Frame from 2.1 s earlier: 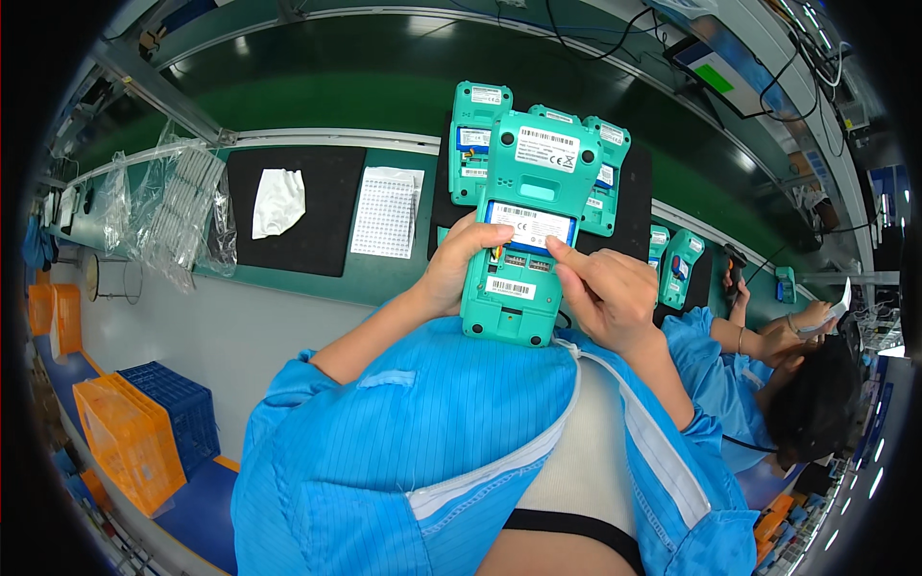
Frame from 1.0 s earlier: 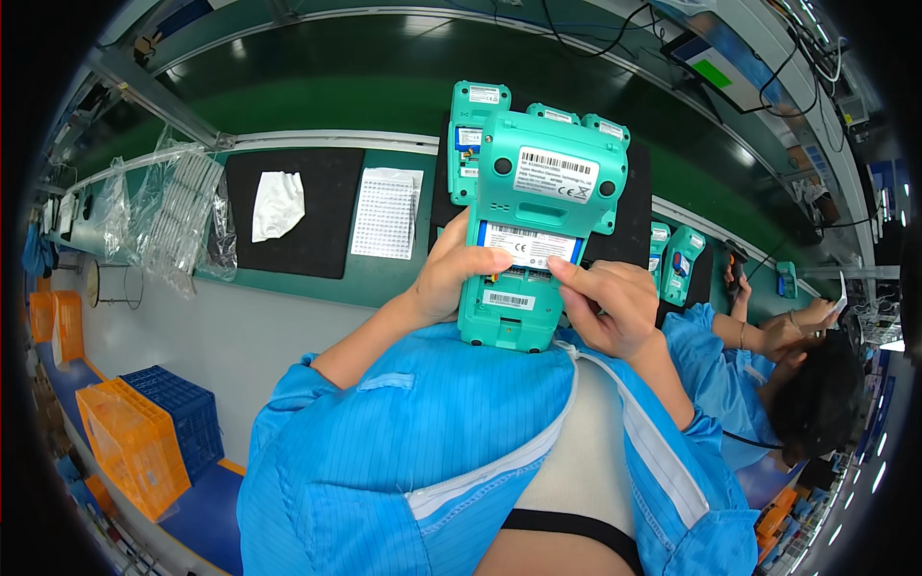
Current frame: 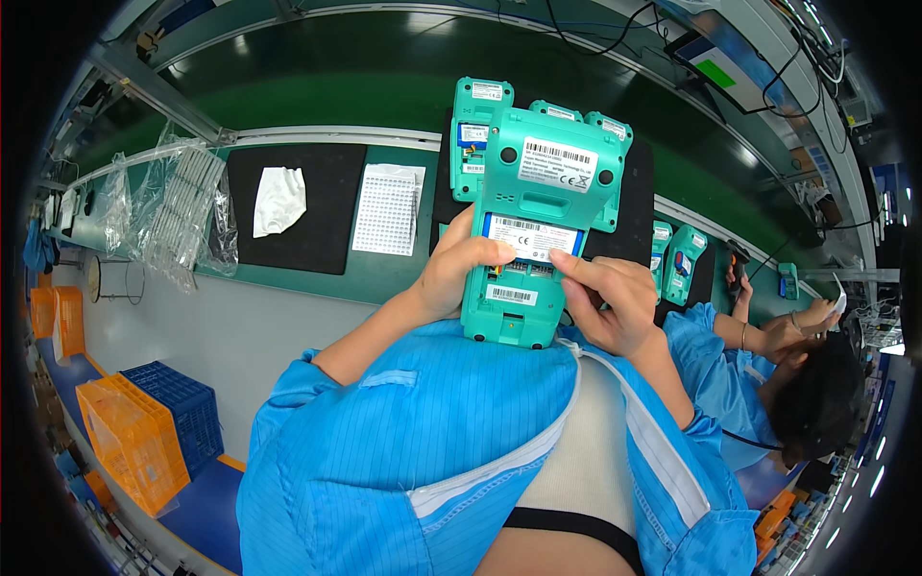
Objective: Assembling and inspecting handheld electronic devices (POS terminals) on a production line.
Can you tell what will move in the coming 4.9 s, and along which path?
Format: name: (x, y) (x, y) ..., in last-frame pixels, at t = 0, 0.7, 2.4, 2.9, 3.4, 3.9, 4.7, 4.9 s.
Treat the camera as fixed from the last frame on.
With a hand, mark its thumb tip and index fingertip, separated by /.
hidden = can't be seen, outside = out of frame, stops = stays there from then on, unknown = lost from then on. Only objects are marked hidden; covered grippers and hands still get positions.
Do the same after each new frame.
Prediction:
teal POS terminal: (532, 233) (515, 214) (552, 118) stops
teal POS terminal: (556, 111) (556, 111) (556, 111) (556, 111) (600, 181) (523, 201) (548, 229) (544, 229)
left hand: (504, 251)/(535, 212) (500, 216)/(518, 207) (520, 257)/(521, 227) (524, 268)/(530, 243) (529, 240)/(532, 220) (479, 183)/(527, 183) unknown
right hand: (568, 277)/(560, 254) (560, 246)/(574, 212) (641, 224)/(656, 210) (586, 230)/(590, 199) (596, 259)/(601, 225) (536, 303)/(527, 262) (559, 253)/(552, 208) (560, 251)/(552, 207)

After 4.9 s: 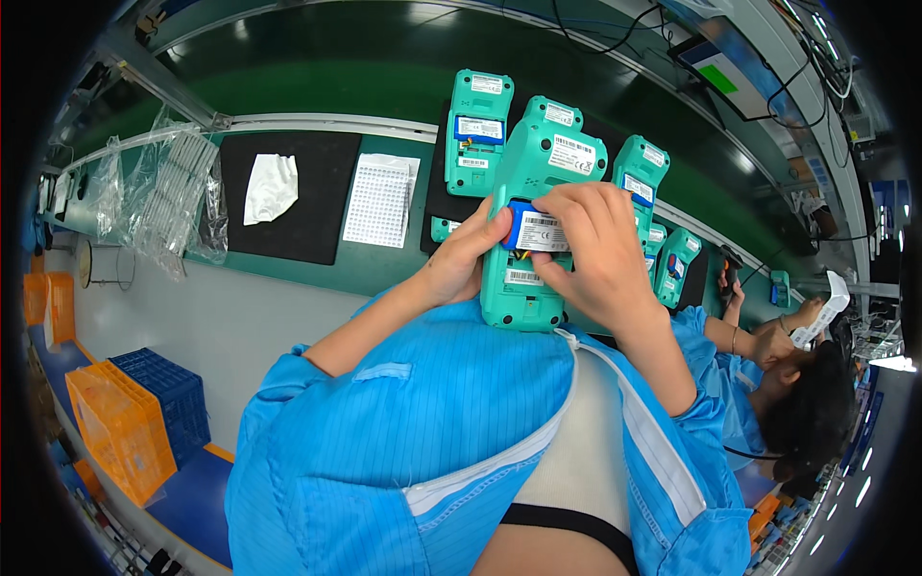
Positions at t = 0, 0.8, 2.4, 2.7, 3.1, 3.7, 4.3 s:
teal POS terminal: (542, 228) (532, 220) (532, 230) (536, 229) (538, 225) (515, 216) (621, 201)
left hand: (506, 208)/(531, 187) (517, 221)/(527, 186) (496, 246)/(515, 193) (496, 248)/(514, 188) unknown
right hand: (556, 250)/(551, 205) (543, 246)/(552, 229) (545, 253)/(564, 183) (546, 255)/(564, 182) (547, 254)/(565, 183) (522, 254)/(520, 228) (636, 235)/(643, 222)

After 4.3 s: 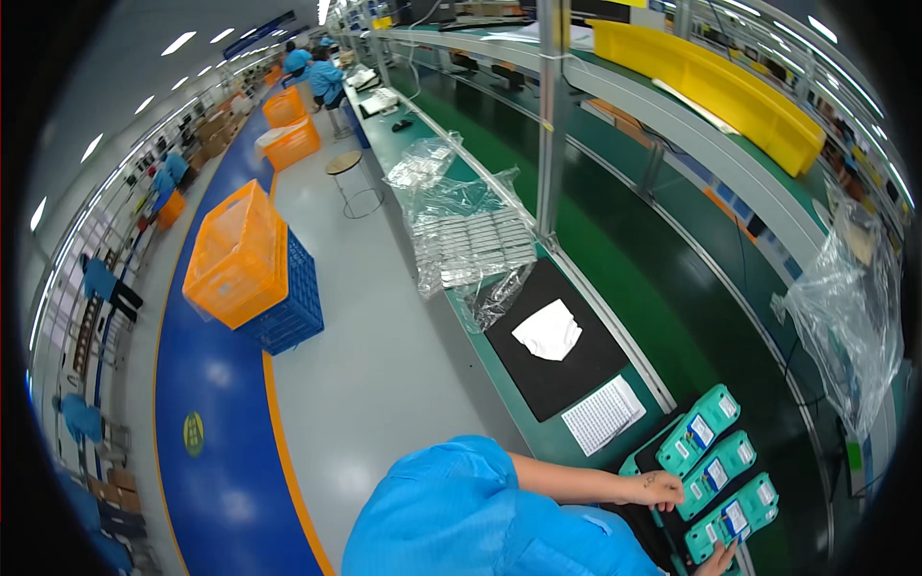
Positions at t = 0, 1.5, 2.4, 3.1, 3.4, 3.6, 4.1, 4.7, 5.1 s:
teal POS terminal: (715, 475) (711, 466) (715, 474) (703, 498) (698, 457) (698, 470) (690, 488) (690, 498) (690, 490)
teal POS terminal: (732, 518) (728, 496) stops
left hand: (682, 498)/(678, 504) (668, 489)/(663, 499) (667, 478)/(668, 485) (684, 511)/(698, 487) (679, 479)/(688, 452) (681, 483)/(689, 463) (676, 487)/(687, 470) (670, 497)/(688, 473) (672, 489)/(691, 466)
right hand: (715, 548)/(726, 542) (726, 480)/(749, 448) (730, 472)/(756, 449) (726, 487)/(750, 465) (729, 458)/(759, 425) (703, 492)/(738, 453) (690, 507)/(739, 465) (690, 518)/(749, 473) (690, 511)/(751, 466)

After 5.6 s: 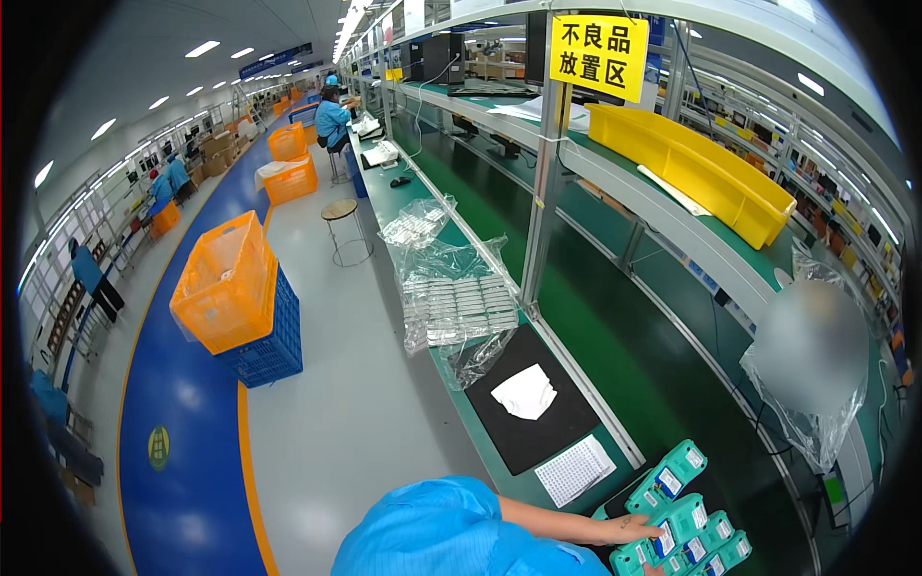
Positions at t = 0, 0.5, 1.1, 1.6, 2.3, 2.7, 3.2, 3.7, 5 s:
teal POS terminal: (661, 536) (678, 526) (678, 526) (678, 526) (668, 516) (668, 517) (679, 518) stops
left hand: (663, 530)/(660, 533) (639, 544)/(625, 554) (642, 543)/(623, 553) (648, 547)/(634, 559) (639, 480)/(647, 454) (629, 484)/(651, 459) (637, 533)/(676, 492) (622, 541)/(654, 521) (625, 535)/(657, 516)
right hand: (646, 568)/(642, 561) (670, 556)/(660, 556) (646, 563)/(642, 557) (661, 562)/(660, 551) outside outside outside/(705, 574) outside/(674, 572) outside

